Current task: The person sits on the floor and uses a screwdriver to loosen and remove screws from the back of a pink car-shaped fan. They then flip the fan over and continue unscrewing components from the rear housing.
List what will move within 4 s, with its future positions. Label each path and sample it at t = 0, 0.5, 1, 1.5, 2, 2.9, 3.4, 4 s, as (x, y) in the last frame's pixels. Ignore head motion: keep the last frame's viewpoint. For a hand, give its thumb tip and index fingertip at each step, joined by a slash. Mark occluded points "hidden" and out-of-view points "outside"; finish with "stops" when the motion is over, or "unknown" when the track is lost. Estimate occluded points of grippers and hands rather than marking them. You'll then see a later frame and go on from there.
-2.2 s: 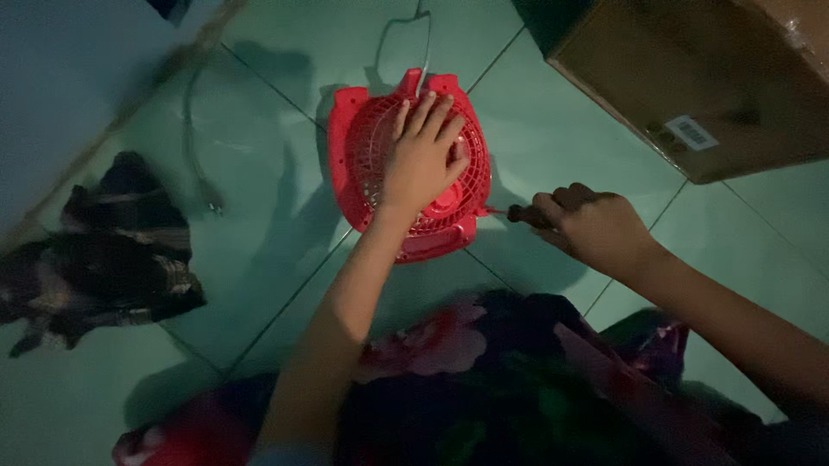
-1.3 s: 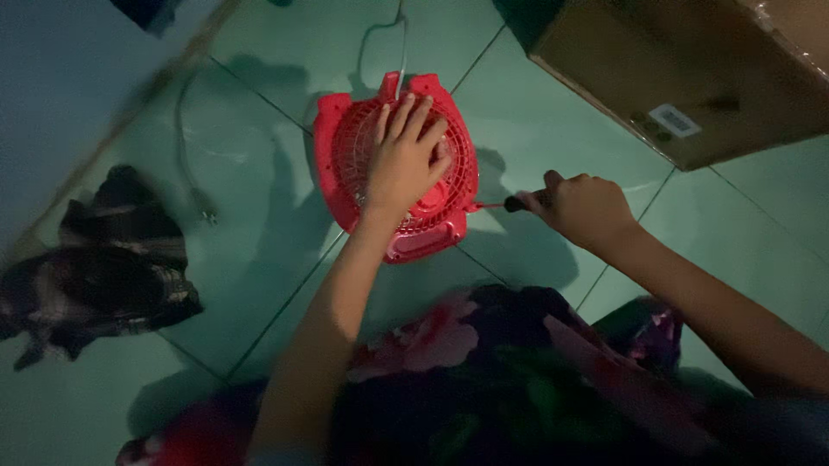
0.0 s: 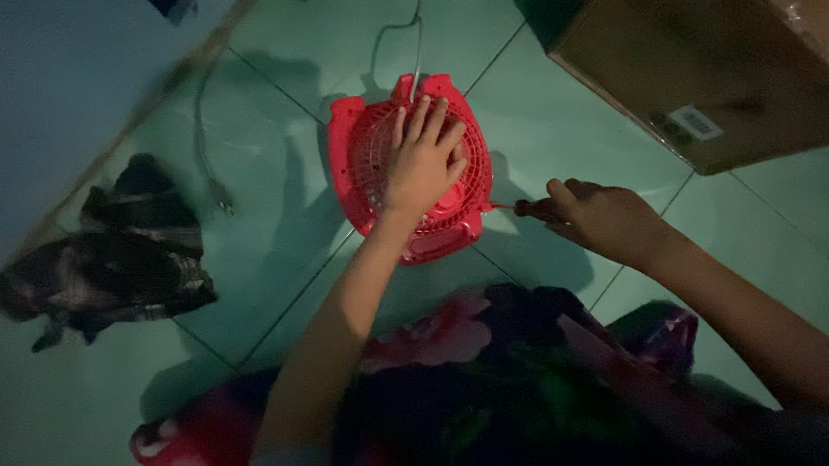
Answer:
right hand: (549, 227)/(558, 200) (548, 226)/(563, 190) (544, 219)/(558, 190) (551, 228)/(560, 190) (537, 213)/(572, 204) (541, 222)/(561, 187) (551, 217)/(554, 187) (533, 204)/(564, 193)

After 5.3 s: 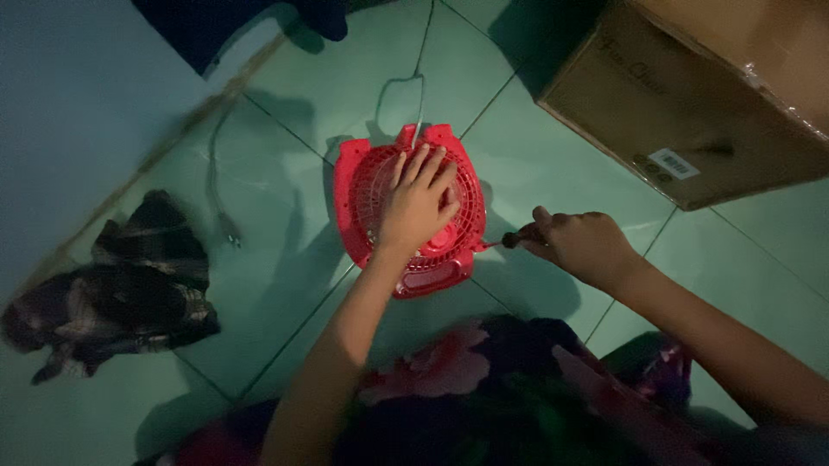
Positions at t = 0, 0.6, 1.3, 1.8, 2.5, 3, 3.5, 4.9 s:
dark-handled screwdriver: (525, 234) (525, 233) (525, 234) (530, 237) (528, 239) (527, 240) (523, 237) (538, 253)
right hand: (525, 246)/(542, 227) (533, 250)/(537, 223) (534, 247)/(543, 224) (539, 250)/(545, 229) (529, 255)/(545, 227) (528, 251)/(548, 233) (526, 253)/(527, 219) (538, 258)/(581, 260)

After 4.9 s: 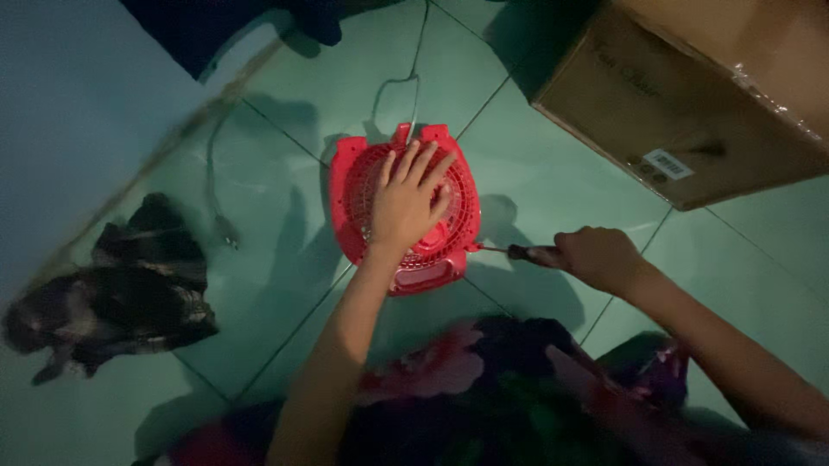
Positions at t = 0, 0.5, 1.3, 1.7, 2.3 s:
pink plastic fan: (405, 210) (409, 209) (405, 197) (405, 202) (426, 211)
dark-handled screwdriver: (531, 254) (544, 224) (524, 228) (524, 228) hidden
left hand: (445, 188)/(448, 154) (446, 179)/(441, 153) (351, 244)/(333, 219) (367, 255)/(339, 226) (377, 264)/(351, 226)
right hand: (532, 259)/(574, 262) (560, 235)/(566, 241) (475, 239)/(481, 216) (487, 245)/(482, 235) (506, 238)/(511, 218)

